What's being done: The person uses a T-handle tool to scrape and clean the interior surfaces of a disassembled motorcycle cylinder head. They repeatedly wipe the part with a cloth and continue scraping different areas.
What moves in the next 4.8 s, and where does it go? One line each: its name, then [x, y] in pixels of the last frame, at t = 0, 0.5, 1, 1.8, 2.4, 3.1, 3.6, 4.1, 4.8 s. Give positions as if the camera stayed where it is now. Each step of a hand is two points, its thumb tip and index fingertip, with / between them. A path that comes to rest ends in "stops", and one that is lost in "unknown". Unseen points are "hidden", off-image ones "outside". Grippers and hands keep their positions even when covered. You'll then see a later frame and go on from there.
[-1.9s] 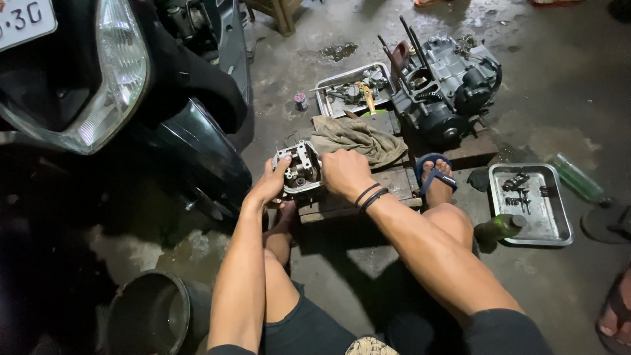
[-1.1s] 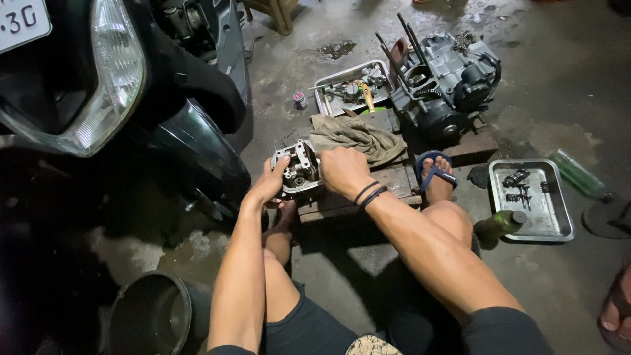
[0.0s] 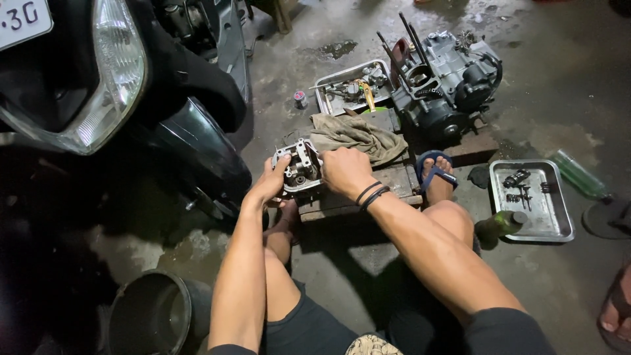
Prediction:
silver motorcycle cylinder head: [299, 166] [299, 166] [301, 166] [301, 171] [307, 175] [308, 176] [295, 181] stops
metal T-handle tool: hidden hidden hidden [313, 133] [312, 136] [321, 152] [321, 118] [391, 152] [321, 161]
left hand: [293, 154]/[279, 159] [293, 155]/[278, 160] [298, 155]/[283, 159] [295, 158]/[278, 160] [300, 168]/[283, 172] [286, 154]/[284, 150] [251, 151]/[260, 162] [263, 195]/[253, 174] [276, 186]/[270, 175]
right hand: [328, 166]/[331, 167] [329, 164]/[329, 167] [326, 164]/[327, 165] [327, 154]/[324, 144] [328, 153]/[321, 145] [329, 155]/[324, 153] [345, 138]/[343, 131] [402, 167]/[398, 156] [342, 185]/[329, 165]

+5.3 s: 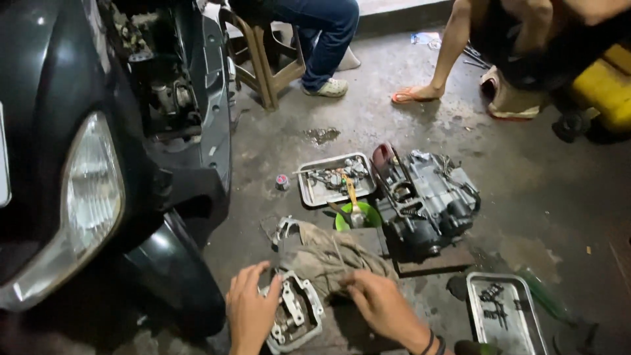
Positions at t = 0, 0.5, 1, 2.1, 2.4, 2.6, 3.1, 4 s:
silver motorcycle cylinder head: [294, 313] [294, 313] [294, 313] [305, 235] [302, 238] [307, 240] [312, 242] [328, 234]
metal T-handle tool: [345, 271] [387, 299] [442, 248] [383, 259] [384, 264] [386, 261] [382, 262] [389, 253]
left hand: [279, 278]/[270, 265] [259, 316]/[250, 306] [268, 247]/[256, 242] [314, 266]/[305, 214] [308, 271]/[297, 223] [310, 272]/[300, 223] [315, 274]/[312, 226] [335, 269]/[345, 216]
right hand: [351, 289]/[342, 285] [390, 301]/[375, 297] [419, 227]/[403, 222] [360, 247]/[354, 252] [361, 252]/[357, 255] [361, 250]/[359, 252] [355, 256]/[349, 255] [367, 244]/[371, 250]

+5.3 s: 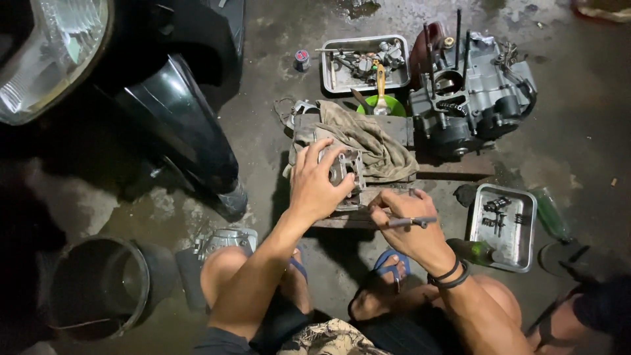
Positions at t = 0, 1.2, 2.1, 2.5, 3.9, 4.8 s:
silver motorcycle cylinder head: [341, 179] [338, 178] [338, 175] [338, 174] [324, 188] [318, 188]
left hand: [353, 179]/[344, 150] [348, 174]/[345, 148] [346, 175]/[343, 148] [345, 175]/[341, 147] [316, 172]/[315, 174] [306, 153]/[299, 141]
right hand: [375, 206]/[378, 210] [375, 198]/[373, 201] [368, 200]/[368, 202] [371, 205]/[370, 206] [386, 194]/[379, 192] [384, 195]/[381, 181]

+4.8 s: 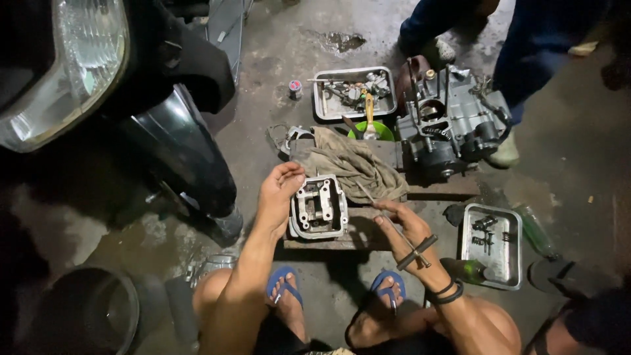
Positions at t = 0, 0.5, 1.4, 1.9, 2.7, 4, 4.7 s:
metal T-handle tool: [398, 233] [394, 226] [389, 231] [389, 230] [404, 237] [448, 208] [435, 214]
short thin metal rod: [299, 168] [289, 157] [290, 161] [290, 161] [340, 191] [301, 189] [293, 195]
left hand: [303, 177]/[296, 165] [292, 172]/[298, 182] [306, 178]/[302, 176] [301, 182]/[298, 169] [336, 198]/[336, 181] [315, 188]/[309, 187] [310, 187]/[305, 186]
right hand: [379, 215]/[376, 202] [378, 212]/[376, 200] [372, 218]/[369, 206] [369, 220]/[369, 206] [373, 224]/[368, 213] [432, 195]/[424, 193] [413, 199]/[409, 193]

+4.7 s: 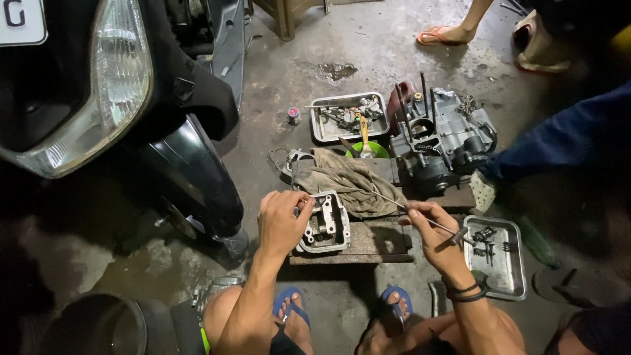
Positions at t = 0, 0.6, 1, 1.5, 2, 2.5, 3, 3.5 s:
metal T-handle tool: [432, 222] [426, 229] [422, 231] [420, 232] [413, 236] [428, 233] [394, 222] [413, 228]
left hand: [314, 202]/[309, 201] [315, 212]/[310, 204] [316, 212]/[311, 207] [315, 211]/[312, 209] [318, 213]/[312, 208] [317, 214]/[313, 209] [316, 215]/[312, 208] [300, 210]/[284, 205]
right hand: [410, 208]/[406, 204] [403, 214]/[398, 208] [400, 215]/[396, 212] [398, 218]/[395, 214] [393, 225]/[389, 220] [401, 217]/[395, 219] [381, 233]/[388, 243] [394, 222]/[394, 229]

